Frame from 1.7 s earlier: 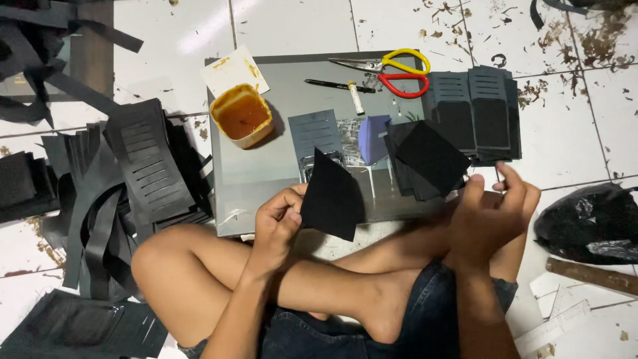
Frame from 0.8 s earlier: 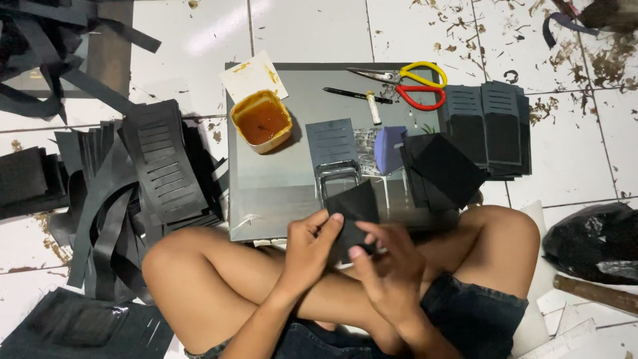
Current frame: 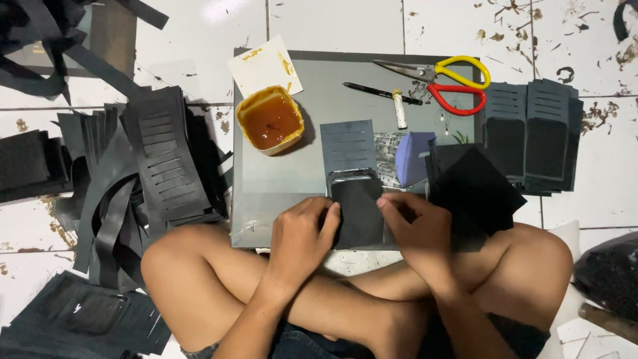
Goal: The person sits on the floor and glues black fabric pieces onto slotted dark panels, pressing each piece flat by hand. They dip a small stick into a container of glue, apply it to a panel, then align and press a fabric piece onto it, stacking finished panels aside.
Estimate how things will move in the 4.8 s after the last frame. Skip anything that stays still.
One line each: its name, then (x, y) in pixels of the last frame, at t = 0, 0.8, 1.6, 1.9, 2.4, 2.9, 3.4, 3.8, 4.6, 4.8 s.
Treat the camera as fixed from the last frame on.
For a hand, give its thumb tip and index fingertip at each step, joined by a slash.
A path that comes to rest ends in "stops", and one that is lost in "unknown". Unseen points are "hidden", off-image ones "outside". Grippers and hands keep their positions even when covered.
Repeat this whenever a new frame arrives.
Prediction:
left hand: (336, 206)/(334, 212) (337, 203)/(329, 211) (339, 206)/(327, 212) (339, 208)/(327, 215) (336, 205)/(339, 186) (337, 203)/(340, 188) (321, 200)/(342, 185) (312, 197)/(336, 178) (314, 201)/(328, 176) (322, 203)/(338, 181)
right hand: (381, 204)/(382, 202) (380, 195)/(382, 199) (378, 195)/(382, 200) (376, 198)/(384, 201) (376, 193)/(371, 179) (358, 201)/(350, 177) (377, 200)/(374, 172) (345, 224)/(336, 184) (354, 279)/(347, 245) (372, 257)/(369, 219)

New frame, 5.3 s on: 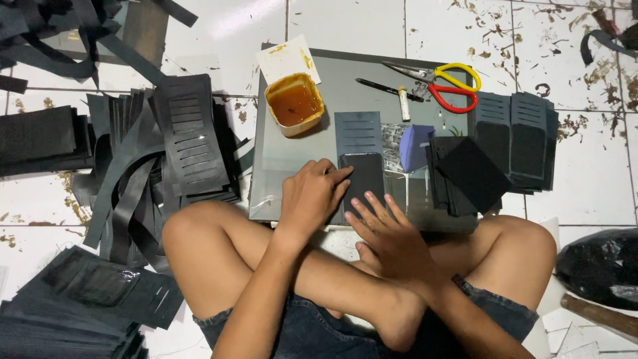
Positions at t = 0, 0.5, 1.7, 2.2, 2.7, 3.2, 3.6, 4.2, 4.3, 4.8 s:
left hand: (345, 184)/(348, 176) (344, 182)/(348, 172) (345, 180)/(349, 162) (344, 179)/(350, 161) (344, 179)/(350, 161) (345, 179)/(352, 161) (344, 178)/(352, 161) (335, 173)/(347, 157) (328, 168)/(342, 148) (333, 176)/(346, 159)
right hand: (359, 243)/(346, 214) (358, 242)/(349, 209) (363, 199)/(361, 166) (387, 248)/(378, 218) (362, 243)/(350, 211) (378, 216)/(378, 184) (377, 192)/(377, 164) (364, 195)/(360, 168) (364, 194)/(362, 169) (354, 201)/(349, 172)

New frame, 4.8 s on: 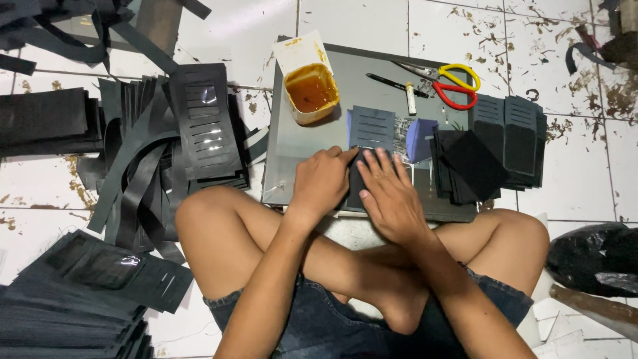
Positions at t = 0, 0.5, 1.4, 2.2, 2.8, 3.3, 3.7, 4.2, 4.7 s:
slotted dark panel with clear window: (372, 159) (372, 159) (418, 182) (390, 214) (357, 181) (359, 174) stops
left hand: (342, 167)/(354, 152) (339, 173)/(353, 152) (339, 164)/(354, 147) (367, 185)/(369, 198) (349, 174)/(352, 152) (350, 177)/(354, 151) (348, 173)/(355, 150) (352, 177)/(355, 148) (342, 174)/(355, 147)
right hand: (362, 191)/(358, 164) (358, 258)/(344, 232) (460, 196)/(461, 184) (442, 197)/(437, 182) (355, 191)/(360, 158) (364, 190)/(375, 157) (374, 190)/(400, 160) (370, 225)/(381, 193) (372, 213)/(382, 179)

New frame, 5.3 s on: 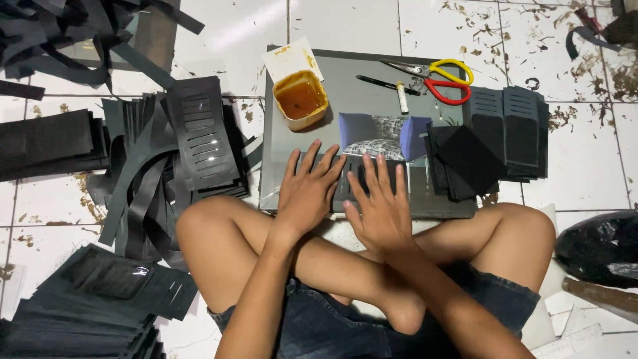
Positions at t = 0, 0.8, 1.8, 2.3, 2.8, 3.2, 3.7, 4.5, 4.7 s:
black fabric piece: hidden hidden hidden hidden hidden hidden (403, 236) (395, 216) (385, 221)
slotted dark panel with clear window: (350, 181) (350, 181) (350, 181) (350, 181) (350, 180) (361, 186) (386, 246) (382, 207) (369, 203)
left hand: (335, 183)/(345, 157) (334, 184)/(339, 153) (334, 182)/(339, 152) (336, 182)/(343, 149) (332, 168)/(346, 143) (342, 171)/(359, 154) (376, 276)/(394, 271) (362, 228)/(369, 210) (360, 225)/(368, 209)
right hand: (345, 201)/(348, 174) (343, 201)/(339, 177) (344, 209)/(340, 186) (376, 236)/(382, 231) (385, 237)/(383, 245) (384, 236)/(383, 232) (427, 226)/(408, 229) (385, 251)/(386, 224) (372, 254)/(371, 243)

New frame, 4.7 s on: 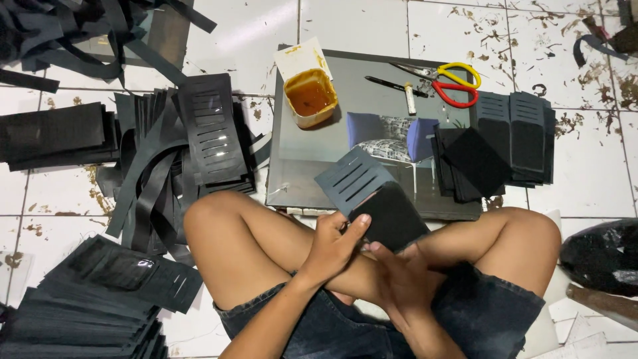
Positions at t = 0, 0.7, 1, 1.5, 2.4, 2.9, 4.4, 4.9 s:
black fabric piece: (390, 216) (370, 222) (367, 224) (362, 223) (298, 193) stops
slotted dark panel with clear window: (375, 199) (364, 201) (362, 203) (358, 202) (291, 178) (293, 178) stops
left hand: (365, 220)/(374, 204) (360, 218)/(358, 198) (360, 220)/(357, 187) (354, 213)/(349, 183) (286, 174)/(273, 156) (285, 175)/(276, 160) (289, 176)/(279, 158) (287, 180)/(284, 163)
right hand: (376, 250)/(375, 239) (382, 249)/(417, 213) (356, 250)/(367, 213) (402, 224)/(422, 187) (347, 226)/(342, 213) (339, 212)/(338, 187) (331, 235)/(339, 204) (338, 247)/(348, 214)

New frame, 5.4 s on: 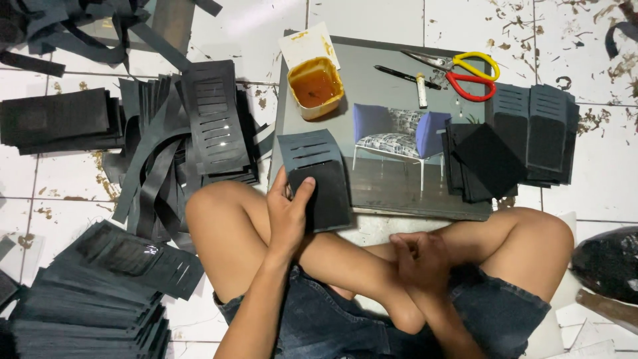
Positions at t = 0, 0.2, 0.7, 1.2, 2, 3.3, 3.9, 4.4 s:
black fabric piece: (321, 195) (336, 212) (404, 259) (486, 259) hidden (514, 145) (509, 142) (509, 142)
slotted dark panel with clear window: (317, 179) (331, 191) (396, 235) (452, 230) (534, 291) (512, 127) (505, 126) (505, 126)
left hand: (311, 183)/(308, 162) (327, 198)/(322, 174) (382, 237)/(379, 211) (441, 262)/(442, 242) (386, 216)/(394, 205) (422, 181)/(426, 165) (425, 185)/(432, 169) (424, 186)/(431, 169)
right hand: (394, 238)/(399, 241) (419, 242)/(419, 261) (438, 260)/(434, 264) (455, 290)/(455, 228) (526, 305)/(514, 274) (501, 160)/(519, 147) (484, 157)/(519, 135) (467, 157)/(511, 127)

